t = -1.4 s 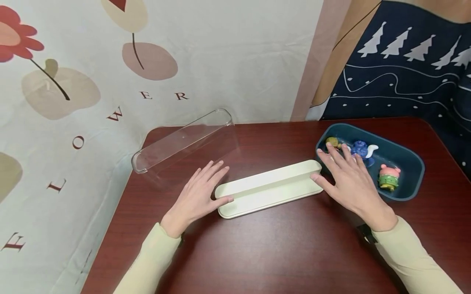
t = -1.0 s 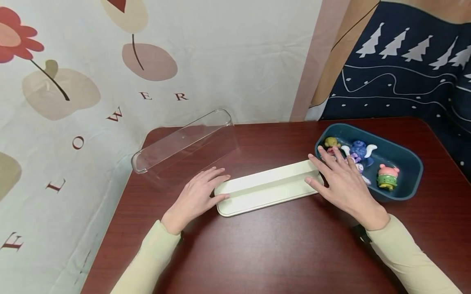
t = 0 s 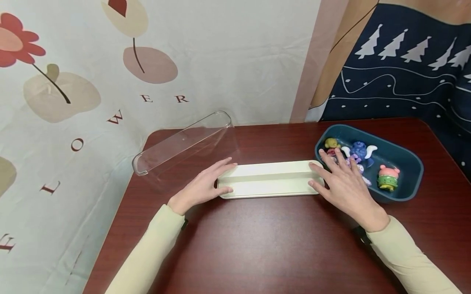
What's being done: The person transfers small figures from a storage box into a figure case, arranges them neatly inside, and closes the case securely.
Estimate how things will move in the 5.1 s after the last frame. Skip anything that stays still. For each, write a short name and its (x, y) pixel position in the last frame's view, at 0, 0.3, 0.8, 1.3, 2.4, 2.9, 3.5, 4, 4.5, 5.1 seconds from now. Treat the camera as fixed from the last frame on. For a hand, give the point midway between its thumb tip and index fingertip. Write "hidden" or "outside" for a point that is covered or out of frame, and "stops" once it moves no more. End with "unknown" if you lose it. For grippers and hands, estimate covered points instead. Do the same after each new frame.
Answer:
left hand: (228, 178) (225, 185) (230, 185) stops
right hand: (304, 175) (304, 174) (309, 172) (353, 156) (373, 150) (370, 148) (362, 159) (356, 160) (355, 158) (361, 157)

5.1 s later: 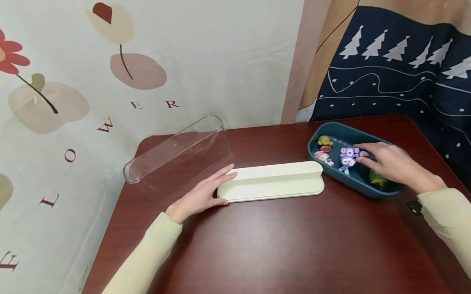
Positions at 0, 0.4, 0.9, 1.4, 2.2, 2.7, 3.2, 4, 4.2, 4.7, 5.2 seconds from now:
blue Stitch figure: hidden hidden hidden hidden (357, 134) (331, 143) (287, 166) (237, 186) (234, 187) stops
right hand: (351, 154) (349, 157) (354, 156) (357, 155) (354, 139) (333, 142) (288, 160) (238, 182) (234, 183) (231, 186) (234, 188)

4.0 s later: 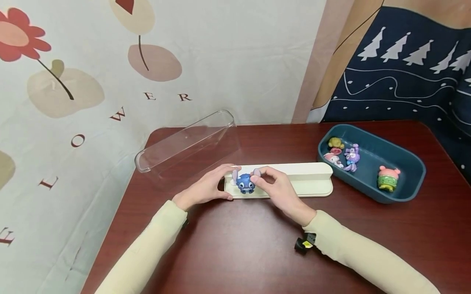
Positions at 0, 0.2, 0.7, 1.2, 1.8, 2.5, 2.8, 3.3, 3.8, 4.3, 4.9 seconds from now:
right hand: (247, 179) (243, 180) (240, 182) (243, 185) (244, 185) (246, 182) (262, 175) (323, 151) (369, 121) (361, 111) (337, 126)

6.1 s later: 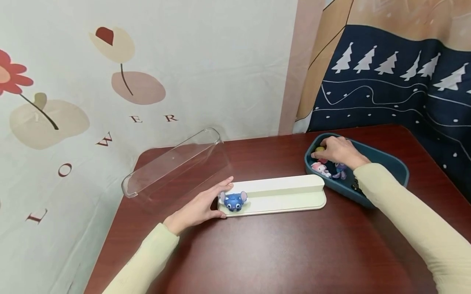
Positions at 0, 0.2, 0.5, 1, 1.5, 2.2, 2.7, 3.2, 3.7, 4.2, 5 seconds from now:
golden-haired doll in pink dress: (320, 153) (320, 153) (325, 149) (332, 140) (326, 144) (305, 167) (294, 178) (277, 191) (262, 199) stops
right hand: (311, 155) (311, 155) (317, 149) (323, 137) (319, 141) (299, 164) (287, 176) (271, 190) (256, 201) (252, 204) (254, 201)

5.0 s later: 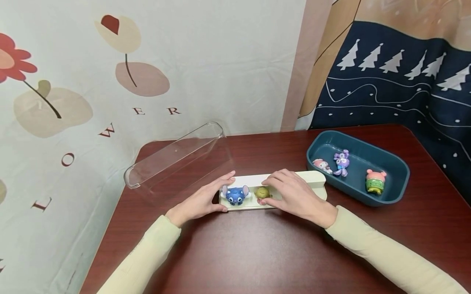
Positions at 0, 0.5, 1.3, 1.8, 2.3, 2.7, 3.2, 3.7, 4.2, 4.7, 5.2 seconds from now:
right hand: (256, 196) (255, 198) (255, 194) (290, 167) (318, 157) (328, 155) (335, 150) (325, 149) (319, 151) (316, 154) (315, 158)

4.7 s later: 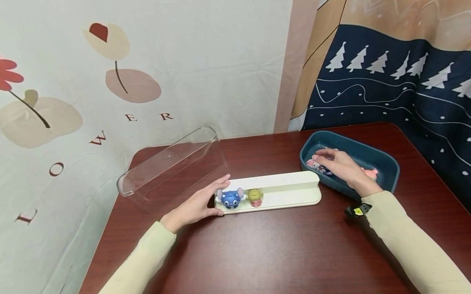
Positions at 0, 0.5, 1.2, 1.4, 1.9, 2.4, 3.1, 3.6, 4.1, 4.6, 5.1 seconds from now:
pink figure with green-white hat: (314, 165) (314, 165) (316, 165) (318, 164) (323, 156) (310, 164) (289, 183) (278, 193) (275, 194) stops
right hand: (309, 154) (308, 159) (308, 162) (311, 161) (319, 148) (305, 158) (283, 182) (273, 193) (270, 195) stops

